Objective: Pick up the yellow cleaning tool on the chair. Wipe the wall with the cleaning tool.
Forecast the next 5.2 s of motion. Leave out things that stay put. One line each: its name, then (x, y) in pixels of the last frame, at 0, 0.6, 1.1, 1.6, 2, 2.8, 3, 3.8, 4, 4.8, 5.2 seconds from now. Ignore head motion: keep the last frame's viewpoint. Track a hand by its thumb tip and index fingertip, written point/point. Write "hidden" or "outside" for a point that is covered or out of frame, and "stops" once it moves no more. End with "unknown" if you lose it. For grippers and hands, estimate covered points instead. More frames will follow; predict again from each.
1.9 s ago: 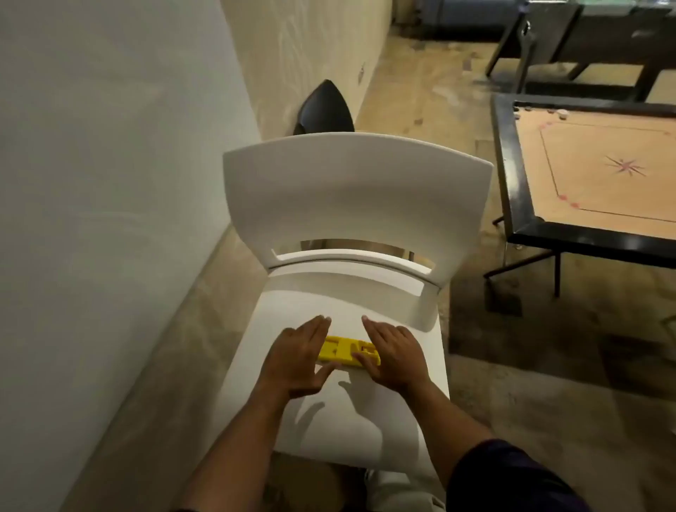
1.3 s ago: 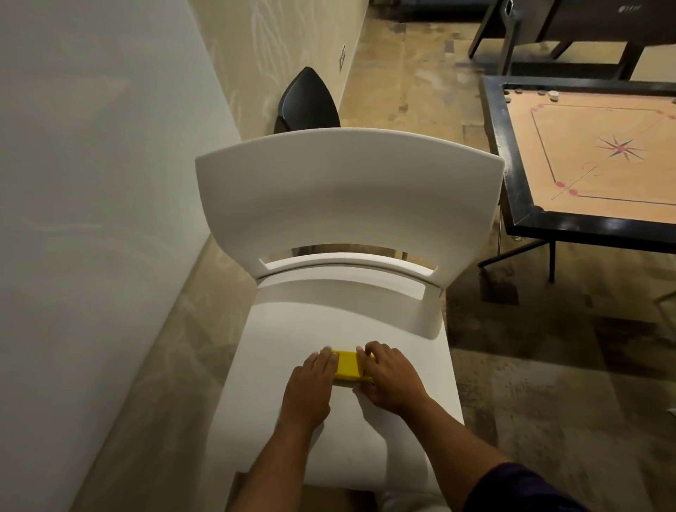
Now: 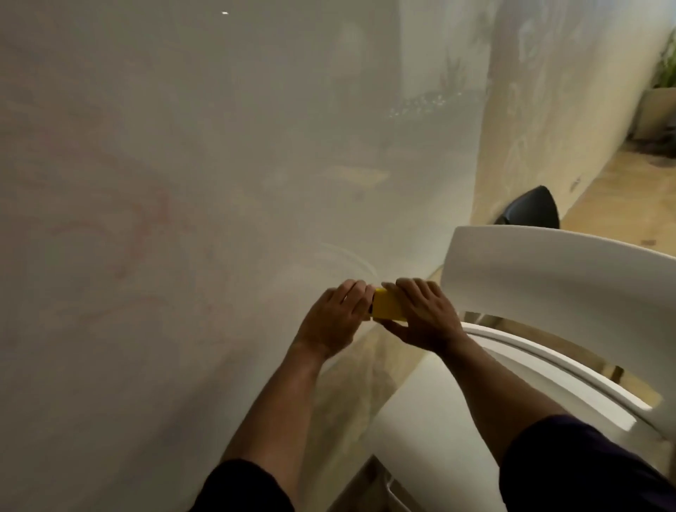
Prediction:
yellow whiteboard eraser: (384, 304) (207, 185) outside outside outside outside outside outside outside outside outside
left hand: (353, 307)/(363, 283) (171, 190)/(149, 143) outside unknown
right hand: (377, 314)/(386, 280) (212, 192)/(200, 138) outside outside unknown

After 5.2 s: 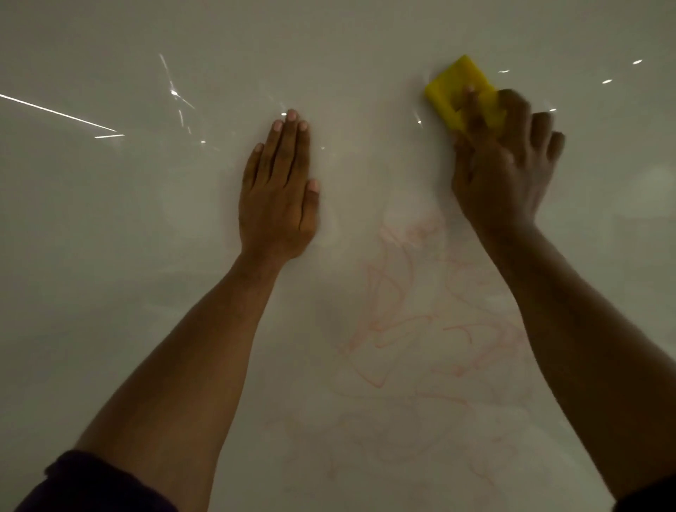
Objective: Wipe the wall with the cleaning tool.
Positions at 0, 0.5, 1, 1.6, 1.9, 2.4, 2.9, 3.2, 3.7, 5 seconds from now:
yellow whiteboard eraser: (470, 101) (422, 173) (395, 260) (387, 230) (351, 179) (519, 208) (481, 148) (562, 203) (485, 275) (546, 312)
left hand: (304, 175)/(290, 122) (305, 178)/(292, 128) (303, 180)/(291, 132) (302, 202)/(292, 156) (301, 204)/(292, 158) (344, 220)/(348, 167) (369, 224)/(377, 168) (368, 227)/(374, 171) (371, 228)/(374, 171) (430, 250)/(458, 202)
right hand: (465, 132)/(468, 96) (441, 195)/(426, 170) (421, 257)/(400, 236) (415, 233)/(399, 212) (382, 191)/(357, 165) (519, 239)/(525, 210) (480, 186)/(479, 152) (531, 238)/(544, 204) (493, 304)/(482, 274) (577, 322)/(572, 301)

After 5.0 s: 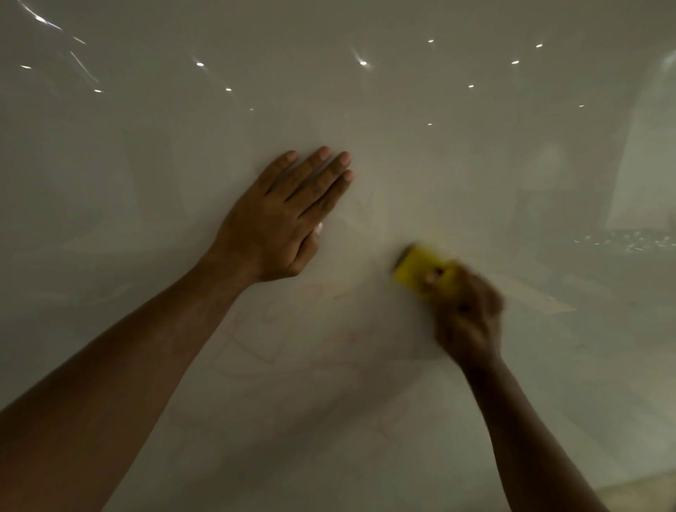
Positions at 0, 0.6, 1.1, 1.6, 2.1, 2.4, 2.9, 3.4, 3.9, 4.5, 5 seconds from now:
yellow whiteboard eraser: (431, 274) (448, 283) (437, 255) (298, 288) (217, 395) (254, 323) (169, 452) (207, 466) (219, 456) (263, 467) (170, 481)
left hand: (314, 214)/(341, 160) (314, 211)/(336, 164) (271, 217)/(291, 173) (197, 240)/(207, 189) (185, 249)/(191, 197) (148, 283)/(146, 234) (136, 298)/(130, 250) (120, 346)/(96, 302) (121, 351)/(92, 309) (163, 368)/(129, 328) (172, 378)/(152, 336)
right hand: (455, 282)/(453, 263) (450, 304)/(458, 280) (416, 279)/(427, 248) (286, 333)/(267, 313) (221, 406)/(194, 392) (254, 364)/(229, 340) (161, 472)/(146, 462) (215, 478)/(190, 473) (228, 468)/(201, 463) (268, 481)/(248, 480) (153, 504)/(146, 492)

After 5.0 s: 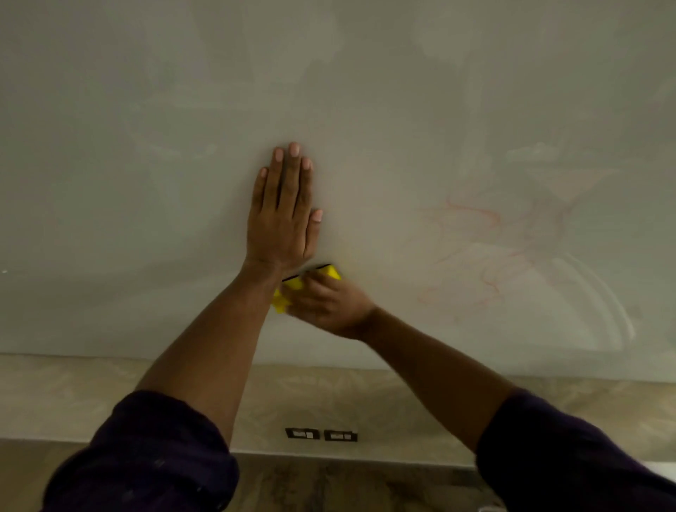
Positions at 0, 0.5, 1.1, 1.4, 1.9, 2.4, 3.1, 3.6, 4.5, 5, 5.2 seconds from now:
yellow whiteboard eraser: (305, 287) (377, 300) (405, 284) (504, 199) (552, 216) (568, 243) (477, 271) (426, 302) (472, 311) (533, 309) (583, 322)
left hand: (311, 201)/(293, 155) (327, 211)/(330, 168) (393, 182)/(411, 132) (390, 186)/(409, 134) (390, 187)/(407, 134) (390, 185)/(405, 135) (387, 234)/(402, 195) (385, 233)/(397, 194) (386, 232)/(397, 197) (409, 240)/(447, 212) (412, 243)/(447, 212)
right hand: (295, 299)/(287, 291) (384, 315)/(366, 311) (424, 287)/(393, 283) (478, 228)/(471, 213) (528, 231)/(570, 206) (525, 255)/(568, 237) (479, 288)/(496, 260) (439, 313)/(413, 298) (459, 325)/(490, 308) (538, 325)/(565, 312) (549, 321)/(581, 334)

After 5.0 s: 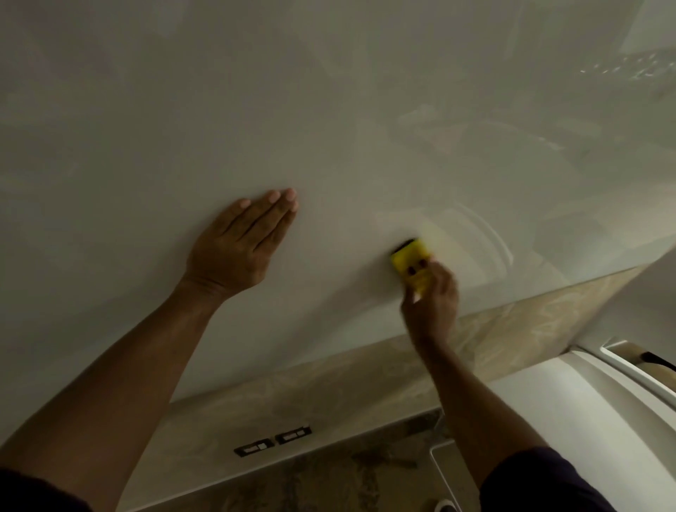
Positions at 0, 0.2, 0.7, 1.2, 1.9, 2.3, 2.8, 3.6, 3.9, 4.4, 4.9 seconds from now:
yellow whiteboard eraser: (415, 267) (457, 267) (346, 316) (392, 330) (399, 169) (431, 38) outside outside (309, 260) (270, 22) (308, 334)
left hand: (266, 233)/(292, 196) (270, 236)/(293, 196) (270, 235)/(291, 195) (270, 236)/(291, 196) (241, 186)/(263, 141) (195, 72)/outside (165, 10)/outside outside outside (61, 97)/outside (85, 152)/(5, 79)
right hand: (422, 281)/(441, 263) (430, 274)/(459, 278) (322, 327)/(352, 309) (381, 318)/(402, 327) (394, 192)/(419, 158) (415, 73)/(441, 28) (315, 44)/outside outside (306, 272)/(288, 267) (279, 92)/(251, 49) (304, 348)/(297, 345)

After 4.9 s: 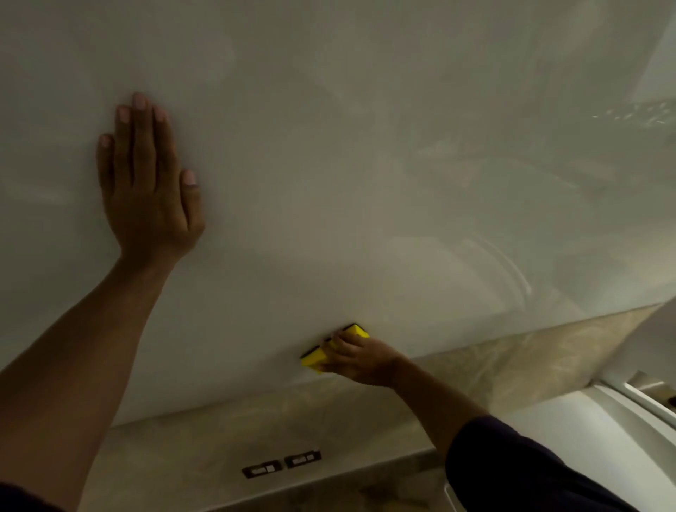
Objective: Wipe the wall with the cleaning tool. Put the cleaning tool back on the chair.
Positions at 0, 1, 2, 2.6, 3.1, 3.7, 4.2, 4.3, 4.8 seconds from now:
yellow whiteboard eraser: (334, 347) (379, 357) (392, 352) (390, 169) outside outside (308, 190) (311, 218) (451, 320)
left hand: (176, 168)/(134, 110) (321, 212)/(345, 173) (393, 258)/(427, 239) (342, 122)/(375, 69) outside (105, 68)/outside (237, 180)/(207, 120) (274, 230)/(258, 168) (414, 328)/(421, 290)
right hand: (331, 360)/(323, 358) (386, 373)/(379, 367) (388, 359)/(381, 358) (404, 183)/(397, 146) outside outside (331, 192)/(317, 168) (333, 225)/(323, 202) (461, 346)/(473, 294)

